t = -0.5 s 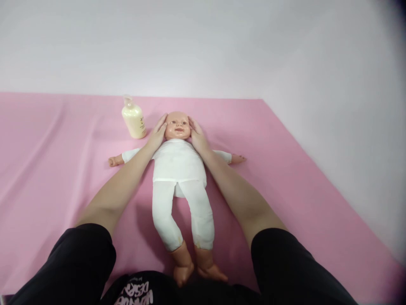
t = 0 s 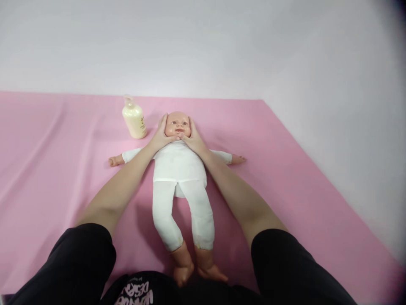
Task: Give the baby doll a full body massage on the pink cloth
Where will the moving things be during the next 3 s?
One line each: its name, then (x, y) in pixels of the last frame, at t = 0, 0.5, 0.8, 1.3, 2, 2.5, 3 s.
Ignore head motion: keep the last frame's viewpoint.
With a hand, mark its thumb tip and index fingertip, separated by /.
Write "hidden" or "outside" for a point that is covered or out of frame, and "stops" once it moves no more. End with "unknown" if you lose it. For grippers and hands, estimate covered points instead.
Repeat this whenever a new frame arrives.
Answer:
left hand: (179, 138)/(166, 112) (167, 122)/(168, 113) (166, 120)/(168, 114) (168, 133)/(169, 114) (167, 124)/(168, 114) (180, 138)/(168, 112) (181, 141)/(169, 112)
right hand: (177, 133)/(188, 115) (191, 121)/(187, 116) (188, 124)/(187, 116) (187, 136)/(186, 116) (188, 123)/(186, 116) (179, 131)/(187, 115) (175, 139)/(188, 115)

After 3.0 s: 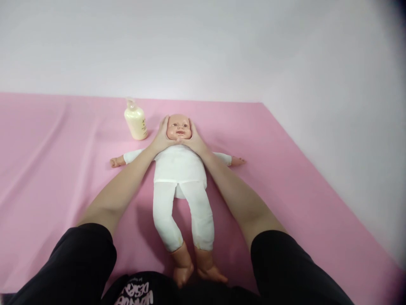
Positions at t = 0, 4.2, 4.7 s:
baby doll in white outfit: (180, 175) (169, 179) (180, 180)
left hand: (181, 143)/(170, 114) (247, 193)/(234, 127) (209, 173)/(213, 160)

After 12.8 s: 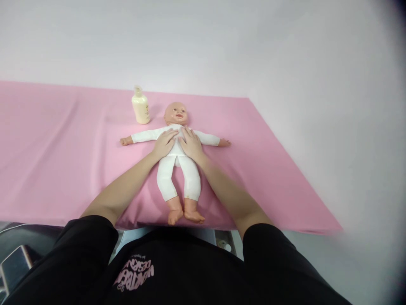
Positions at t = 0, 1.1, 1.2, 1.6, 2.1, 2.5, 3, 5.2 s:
left hand: (174, 139)/(180, 134) (172, 138)/(177, 130) (171, 137)/(173, 128) (175, 143)/(178, 133) (177, 140)/(183, 137) (169, 135)/(169, 127) (155, 133)/(155, 131) unknown
right hand: (179, 138)/(181, 128) (177, 138)/(181, 128) (176, 142)/(182, 130) (166, 149)/(166, 134) (178, 136)/(175, 129) (184, 135)/(185, 127) (199, 134)/(200, 132) (219, 129)/(233, 123)

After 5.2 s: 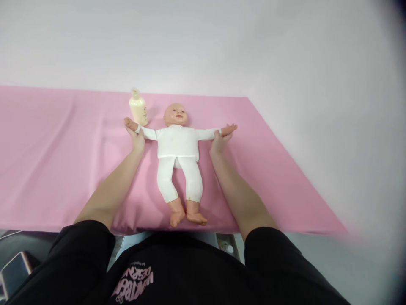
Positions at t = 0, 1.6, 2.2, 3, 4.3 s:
right hand: (218, 130)/(232, 123) (211, 128)/(223, 117) (192, 140)/(185, 131) (211, 129)/(222, 118) (194, 141)/(187, 129)

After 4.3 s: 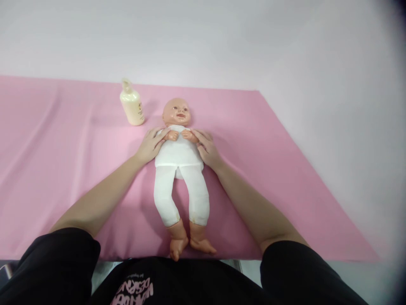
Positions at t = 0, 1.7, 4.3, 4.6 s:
left hand: (164, 139)/(170, 129) (139, 127)/(132, 110) (160, 136)/(159, 122) (165, 140)/(166, 128)
right hand: (198, 144)/(189, 130) (210, 132)/(222, 113) (201, 138)/(202, 122) (196, 142)/(192, 128)

